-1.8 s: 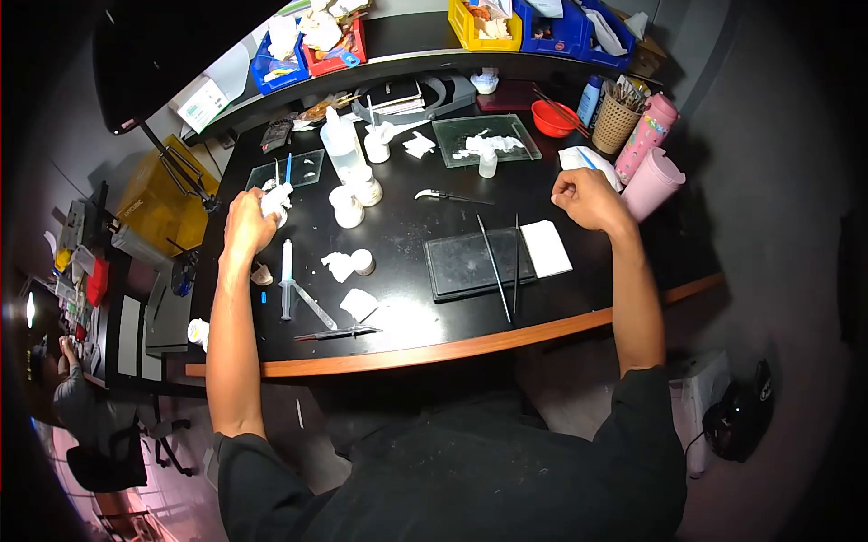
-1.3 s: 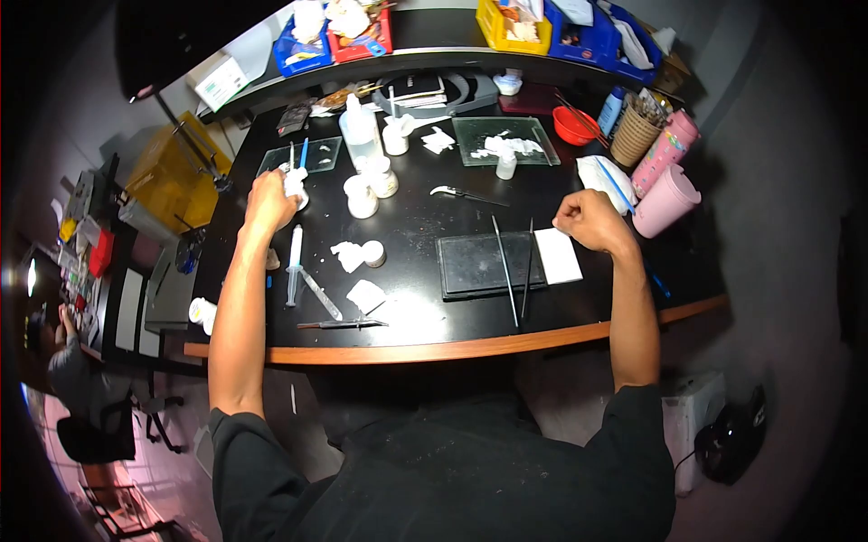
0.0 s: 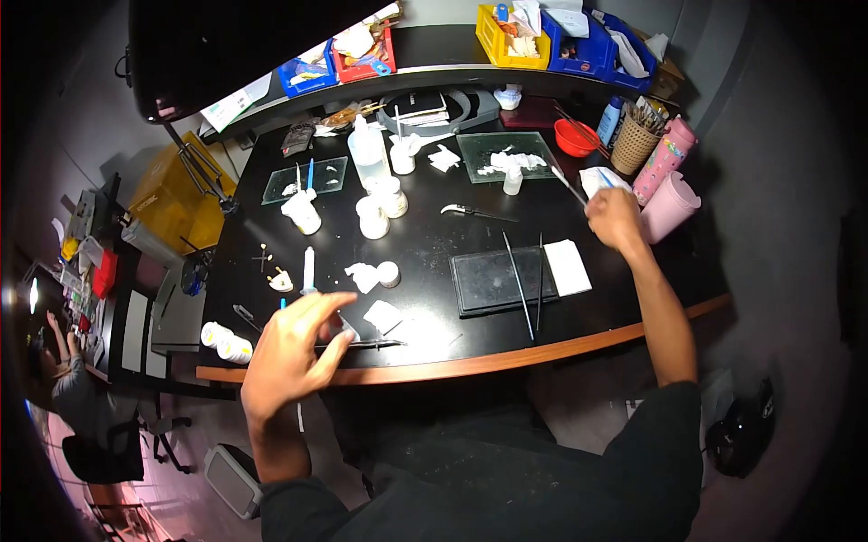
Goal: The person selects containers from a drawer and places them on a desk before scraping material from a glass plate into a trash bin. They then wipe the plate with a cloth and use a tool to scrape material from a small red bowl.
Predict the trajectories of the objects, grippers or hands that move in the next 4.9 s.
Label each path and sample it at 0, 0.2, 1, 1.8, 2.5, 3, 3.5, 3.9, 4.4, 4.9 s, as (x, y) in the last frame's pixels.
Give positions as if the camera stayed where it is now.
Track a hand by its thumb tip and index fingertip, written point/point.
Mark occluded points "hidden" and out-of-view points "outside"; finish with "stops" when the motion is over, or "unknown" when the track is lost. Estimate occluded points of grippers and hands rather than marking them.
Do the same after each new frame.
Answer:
thin metal spatula: (568, 186) (572, 227) (571, 231) (571, 231) (571, 231) (571, 231) (571, 231) hidden hidden hidden
small clear dropper bottle: (513, 179) (513, 179) (571, 196) (574, 206) (574, 206) (574, 206) hidden hidden hidden hidden
glass plate marked Classic: (506, 156) (506, 156) (506, 156) (513, 156) (511, 146) (516, 133) (527, 199) (496, 270) (501, 241) (469, 299)
flat white tissue strip: (517, 160) (517, 160) (517, 160) (517, 160) (513, 148) (522, 134) (539, 207) (495, 270) (489, 290) (483, 310)
left hand: (349, 335)/(353, 299) (339, 355)/(343, 319) (315, 396)/(312, 372) (486, 168)/(480, 169) (475, 147)/(469, 155) (474, 125)/(470, 123) (466, 216)/(475, 215) (314, 362)/(323, 343) (263, 505)/(268, 504) (251, 500)/(259, 496)
right hand: (591, 208)/(592, 210) (601, 252)/(601, 253) (564, 197)/(571, 178) (544, 152)/(551, 152) (543, 134)/(534, 139) (565, 128)/(556, 130) (595, 201)/(568, 188) (577, 290)/(531, 293) (562, 290)/(531, 260) (540, 354)/(510, 329)

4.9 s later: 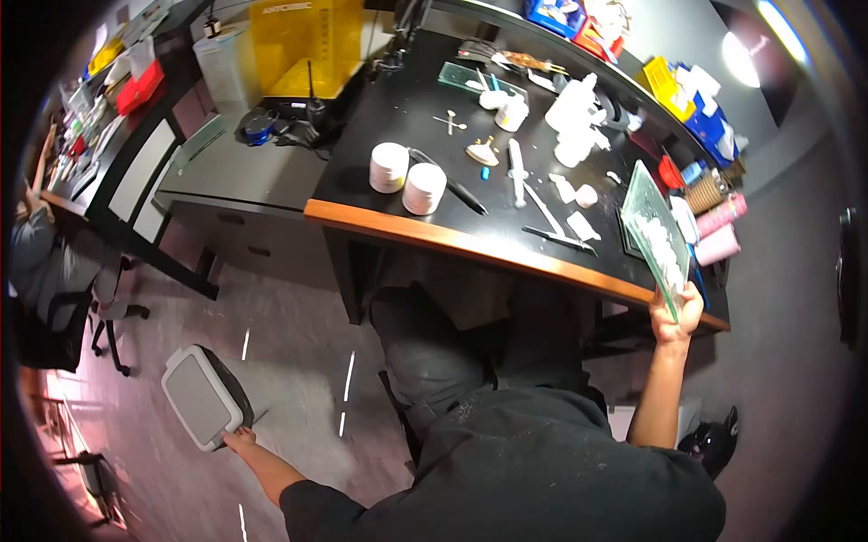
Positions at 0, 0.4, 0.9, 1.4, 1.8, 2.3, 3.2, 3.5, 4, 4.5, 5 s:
glass plate marked Classic: (655, 237) (656, 252) (651, 259) (446, 397) (303, 423) (281, 431) (278, 441) (274, 441) (283, 435) (308, 408) (317, 399)
flat white tissue strip: (660, 248) (659, 261) (658, 262) (467, 400) (313, 431) (282, 440) (277, 448) (279, 442) (255, 435) hidden hidden
gray lidded trash bin: (205, 396) (216, 404) (257, 420) (253, 420) (253, 420) (253, 420) (253, 420) (253, 420) (253, 420) (259, 420) (197, 404)
left hand: (217, 428)/(226, 424) (234, 430)/(243, 420) (290, 442)/(302, 439) (402, 432)/(396, 422) (372, 469)/(339, 440) (295, 460)/(292, 445) (278, 463)/(280, 451) (277, 450)/(264, 450) (249, 440)/(244, 443) (291, 407)/(303, 402) (225, 426)/(233, 429)
right hand: (684, 290)/(673, 266) (684, 296)/(676, 281) (684, 309)/(668, 284) (538, 371)/(491, 362) (349, 417)/(344, 410) (295, 435)/(295, 430) (279, 430)/(284, 431) (283, 429)/(284, 429) (291, 424)/(292, 423) (329, 398)/(325, 395) (346, 390)/(341, 388)

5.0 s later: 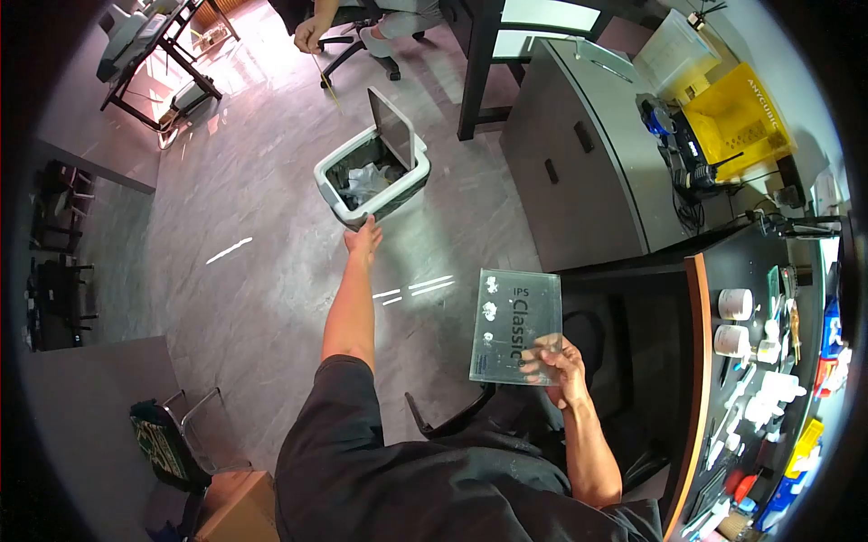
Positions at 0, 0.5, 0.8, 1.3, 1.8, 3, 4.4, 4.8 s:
glass plate marked Classic: (517, 327) (514, 329) (515, 331) (528, 331) (526, 331) (421, 330) (383, 331) (387, 349)
gray lidded trash bin: (373, 176) (368, 168) (368, 166) (363, 184) (394, 280) (400, 283) stops
crumpled white tissue: (772, 331) (772, 331) (772, 331) (772, 331) (772, 331) (772, 331) (368, 355) (371, 321)
left hand: (372, 217)/(370, 224) (369, 222)/(370, 229) (334, 198)/(338, 204) (350, 222)/(350, 225) (446, 303)/(462, 301) (416, 348)/(417, 328) (397, 359)/(388, 335) (405, 367)/(391, 334)
right hand: (545, 353)/(538, 344) (542, 354)/(535, 344) (544, 356)/(536, 347) (552, 357)/(546, 349) (541, 352)/(536, 342) (789, 337)/(789, 326) (381, 354)/(370, 347) (378, 321)/(373, 315)

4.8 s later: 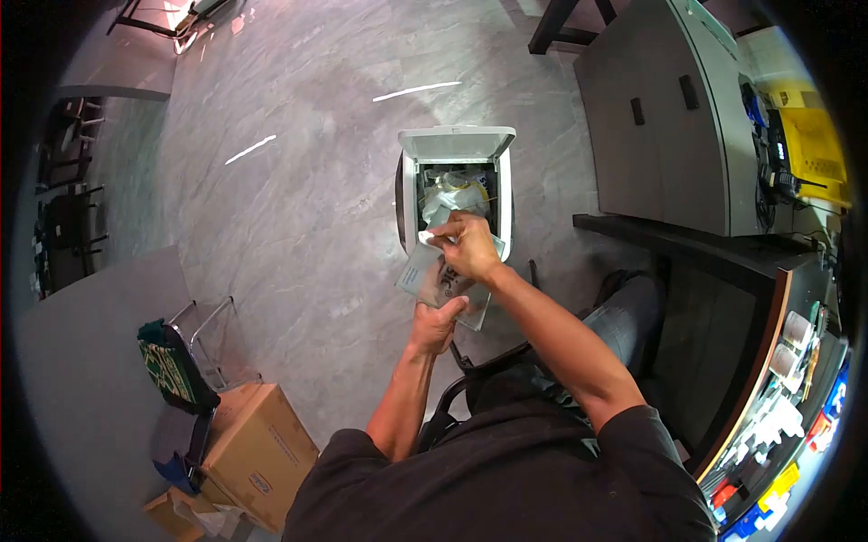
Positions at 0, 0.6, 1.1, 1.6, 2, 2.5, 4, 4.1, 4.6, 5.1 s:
glass plate marked Classic: (445, 276) (439, 259) (437, 260) (428, 266) (427, 270) (424, 287) (707, 539) (707, 539) (725, 522) (755, 483)
crumpled white tissue: (427, 238) (431, 257) (458, 217) (483, 218) (444, 252) hidden hidden hidden hidden hidden
left hand: (466, 301)/(451, 258) (453, 289)/(438, 251) (439, 282)/(430, 252) (426, 291)/(421, 258) (425, 300)/(422, 265) (418, 322)/(417, 280) (707, 540)/(721, 523) outside/(716, 531) (738, 524)/(737, 518) (759, 481)/(758, 480)
right hand: (437, 240)/(431, 232) (440, 256)/(435, 245) (461, 222)/(460, 215) (487, 222)/(485, 217) (456, 264)/(449, 254) (477, 220)/(485, 215) outside outside (719, 535)/(722, 523) (718, 511)/(719, 509)

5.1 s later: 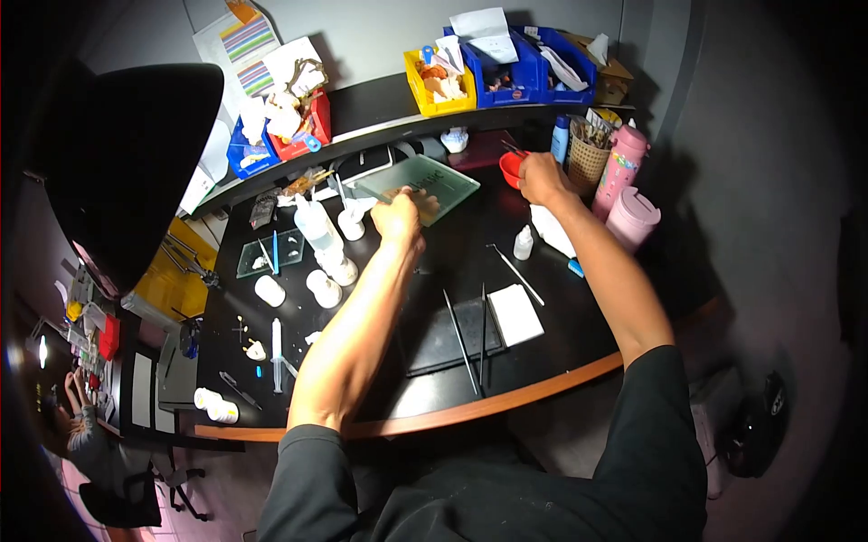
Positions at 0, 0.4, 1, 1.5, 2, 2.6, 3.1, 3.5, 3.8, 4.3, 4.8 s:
glass plate marked Classic: (418, 190) (431, 180) (452, 178) (456, 166) (462, 166) (465, 159) (472, 151) (482, 153) (490, 149) stops
small red bowl: (514, 168) (517, 169) (525, 176) (532, 176) stops
left hand: (407, 189)/(409, 187) (417, 182)/(420, 181) (438, 179)/(442, 180) (448, 170)/(451, 170) (455, 167)/(456, 167) (417, 158)/(423, 164) (423, 181)/(410, 150) (433, 141)/(424, 128) (452, 140)/(439, 132) (458, 136)/(448, 126) (446, 135)/(449, 128)
right hand: (529, 180)/(526, 179) (531, 185)/(527, 180) (535, 191)/(531, 187) (478, 181)/(480, 181) (470, 175)/(472, 175) (481, 170)/(477, 169) (484, 162)/(477, 161) (484, 162)/(483, 163) (483, 160)/(480, 162) (482, 165)/(483, 172) (484, 165)/(484, 173)

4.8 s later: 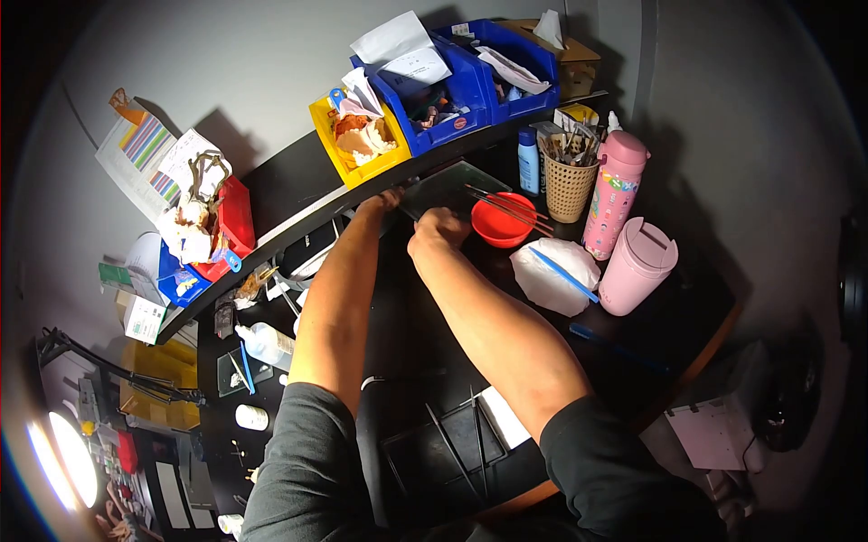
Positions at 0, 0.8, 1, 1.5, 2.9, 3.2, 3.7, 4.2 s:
glass plate marked Classic: (454, 192) (455, 192) (454, 192) (455, 188) (451, 182) (449, 191) (429, 207) (429, 207)
gray headband magnifier: (308, 257) (308, 257) (308, 257) (308, 257) (318, 255) (325, 257) (305, 330) (305, 330)
left hand: (396, 179)/(397, 172) (396, 173)/(388, 158) (393, 168)/(384, 154) (402, 179)/(391, 163) (419, 201)/(386, 179) (409, 225)/(383, 203) (325, 324)/(324, 302) (334, 510)/(313, 504)
right hand: (445, 212)/(447, 220) (448, 215)/(446, 218) (447, 216)/(447, 220) (430, 207)/(430, 214) (430, 189)/(426, 196) (421, 194)/(421, 196) (430, 316)/(434, 317) (445, 461)/(478, 442)

